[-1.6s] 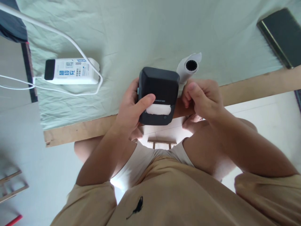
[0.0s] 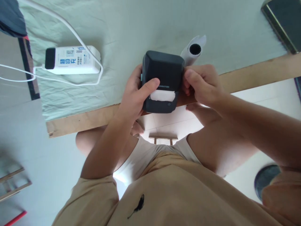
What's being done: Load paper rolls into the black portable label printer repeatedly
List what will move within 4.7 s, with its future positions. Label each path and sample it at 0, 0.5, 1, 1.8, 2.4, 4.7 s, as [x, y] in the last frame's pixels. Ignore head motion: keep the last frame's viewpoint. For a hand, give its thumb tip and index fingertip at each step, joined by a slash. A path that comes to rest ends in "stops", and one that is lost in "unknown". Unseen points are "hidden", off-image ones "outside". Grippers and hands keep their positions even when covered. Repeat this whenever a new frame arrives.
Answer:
black portable label printer: [162, 82] [163, 80] [162, 79] [159, 71] [161, 77] [161, 72]
left hand: [159, 78]/[158, 72] [160, 73]/[158, 69] [160, 75]/[154, 71] [156, 83]/[146, 53] [151, 67]/[154, 63] [150, 62]/[154, 64]
right hand: [183, 70]/[189, 91] [181, 72]/[189, 90] [176, 78]/[191, 90] [172, 77]/[191, 73] [175, 53]/[199, 65] unknown

